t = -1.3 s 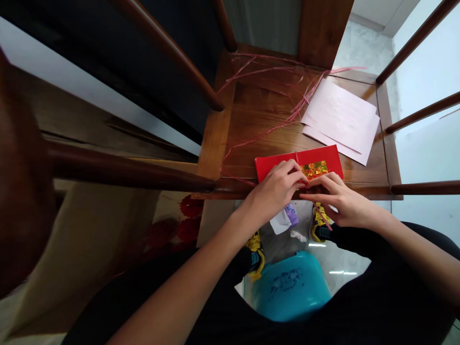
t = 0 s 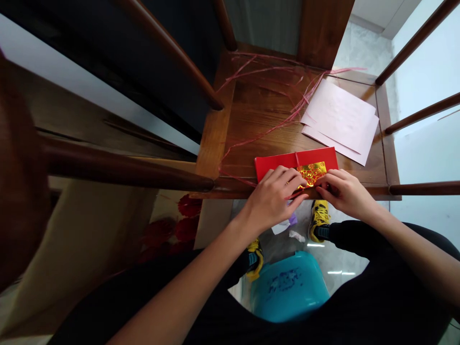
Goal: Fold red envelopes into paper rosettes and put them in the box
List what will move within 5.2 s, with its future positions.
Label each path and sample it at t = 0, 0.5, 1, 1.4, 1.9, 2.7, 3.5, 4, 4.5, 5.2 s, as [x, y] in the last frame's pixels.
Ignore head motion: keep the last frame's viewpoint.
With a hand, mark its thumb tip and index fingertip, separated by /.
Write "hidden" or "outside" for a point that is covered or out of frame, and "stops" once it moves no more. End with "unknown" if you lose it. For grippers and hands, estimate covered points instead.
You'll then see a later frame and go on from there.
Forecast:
left hand: [305, 194]/[305, 185] [301, 190]/[300, 190] [299, 191]/[302, 188] [302, 187]/[303, 186] [297, 196]/[300, 195] [293, 190]/[297, 190] [293, 191]/[296, 192] [296, 189]/[299, 188] [297, 189]/[297, 191] [295, 189]/[296, 190]
right hand: [319, 187]/[317, 188] [325, 186]/[328, 190] [326, 189]/[328, 193] [323, 189]/[325, 194] [324, 189]/[325, 192] [330, 192]/[333, 193] [326, 194]/[331, 194] [305, 189]/[307, 192] [305, 189]/[306, 190] [316, 188]/[307, 192]

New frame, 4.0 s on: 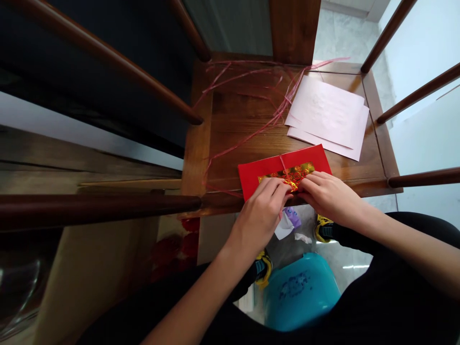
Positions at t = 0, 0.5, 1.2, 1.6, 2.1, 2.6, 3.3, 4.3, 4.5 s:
left hand: [289, 194]/[292, 192] [289, 194]/[290, 196] [288, 194]/[289, 196] [287, 191]/[289, 190] [287, 191]/[287, 193] [286, 191]/[287, 195] [273, 208]/[284, 201] [296, 186]/[300, 186] [299, 187]/[300, 186]
right hand: [299, 192]/[302, 195] [299, 192]/[300, 193] [310, 190]/[302, 195] [307, 189]/[302, 193] [307, 190]/[303, 194] [305, 188]/[302, 194] [307, 188]/[304, 192] [315, 194]/[319, 198] [306, 193]/[310, 193]

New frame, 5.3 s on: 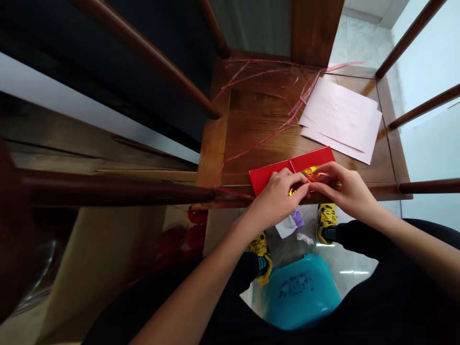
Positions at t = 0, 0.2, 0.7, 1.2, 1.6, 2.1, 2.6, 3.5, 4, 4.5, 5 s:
pink plastic string: [293, 167] [305, 166] [296, 166] [299, 167] [299, 168] [300, 168] [297, 171] [295, 166] [295, 169] stops
left hand: [307, 185]/[309, 189] [309, 184]/[310, 192] [305, 181]/[305, 181] [303, 185]/[304, 180] [304, 190]/[306, 174] [304, 187]/[310, 183] [299, 189]/[303, 189] [299, 190]/[302, 189] [290, 193]/[296, 197] [282, 195]/[286, 200] [277, 197]/[281, 204]
right hand: [309, 186]/[314, 179] [314, 188]/[314, 190] [309, 188]/[305, 189] [310, 187]/[309, 193] [312, 191]/[312, 195] [308, 190]/[312, 196] [310, 192]/[314, 199] [311, 194]/[311, 198] [310, 194]/[314, 198] [323, 194]/[326, 196] [324, 192]/[330, 195]

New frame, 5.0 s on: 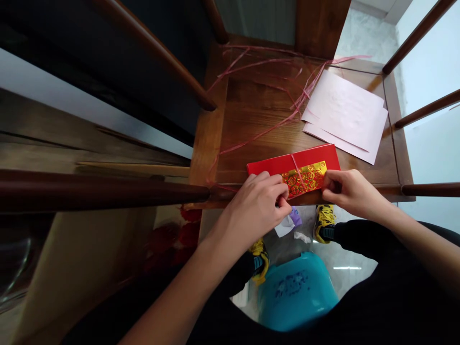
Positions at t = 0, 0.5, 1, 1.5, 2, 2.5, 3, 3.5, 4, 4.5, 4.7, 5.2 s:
red envelope with gold foil pattern: [295, 172] [294, 171] [293, 171] [293, 171] [296, 175] [295, 176] [296, 161] [301, 154] [303, 151] [304, 154] [309, 157] [306, 152]
pink plastic string: [298, 171] [296, 169] [294, 168] [294, 169] [297, 166] [296, 165] [295, 159] [301, 143] [312, 139] [315, 146] [306, 143] [277, 121]
left hand: [277, 197]/[281, 205] [299, 196]/[298, 195] [286, 196]/[294, 200] [285, 196]/[292, 199] [298, 204]/[291, 156] [285, 193]/[289, 159] [283, 167]/[282, 161] [271, 152]/[267, 114] [277, 154]/[268, 133] [282, 156]/[263, 122] [286, 156]/[277, 126] [268, 127]/[269, 126]
right hand: [326, 193]/[332, 196] [312, 189]/[323, 195] [312, 191]/[321, 197] [313, 192]/[321, 198] [305, 199]/[304, 163] [306, 195]/[300, 165] [320, 168]/[308, 160] [323, 154]/[327, 147] [329, 159]/[332, 146] [323, 169]/[325, 144] [323, 164]/[330, 156] [318, 165]/[318, 163]

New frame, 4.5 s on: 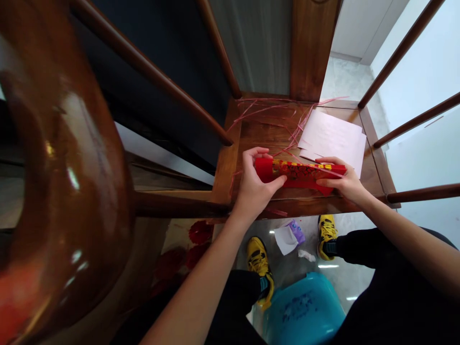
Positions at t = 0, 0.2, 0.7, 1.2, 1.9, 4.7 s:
red envelope with gold foil pattern: [300, 173] [304, 176] [302, 172] [318, 175] [312, 191] [317, 181]
pink plastic string: [309, 167] [302, 165] [279, 151] [330, 153] [320, 149] [324, 115]
left hand: [283, 176]/[268, 152] [287, 176]/[279, 155] [272, 156]/[273, 155] [305, 169]/[300, 162] [312, 175]/[302, 184] unknown
right hand: [317, 184]/[317, 164] [316, 180]/[322, 173] [312, 182]/[313, 180] [325, 176]/[332, 187] [328, 172]/[329, 180] [355, 154]/[355, 152]

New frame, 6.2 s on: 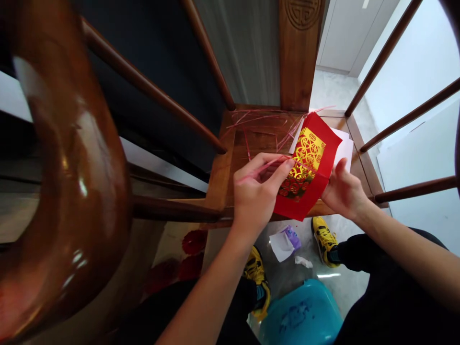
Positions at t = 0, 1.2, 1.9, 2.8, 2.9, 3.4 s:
red envelope with gold foil pattern: [303, 168] [314, 179] [311, 177] [301, 186] [299, 193] [305, 181]
pink plastic string: [273, 165] [278, 167] [262, 178] [252, 176] [251, 176] [252, 171]
left hand: [295, 160]/[288, 160] [290, 183]/[289, 156] [295, 182]/[288, 198] [292, 175]/[268, 189] [295, 179]/[267, 189] [293, 182]/[268, 189]
right hand: [336, 152]/[308, 153] [303, 168]/[302, 167] [304, 179]/[301, 176] [298, 176]/[296, 176] [295, 180]/[294, 180] [301, 193]/[302, 188]

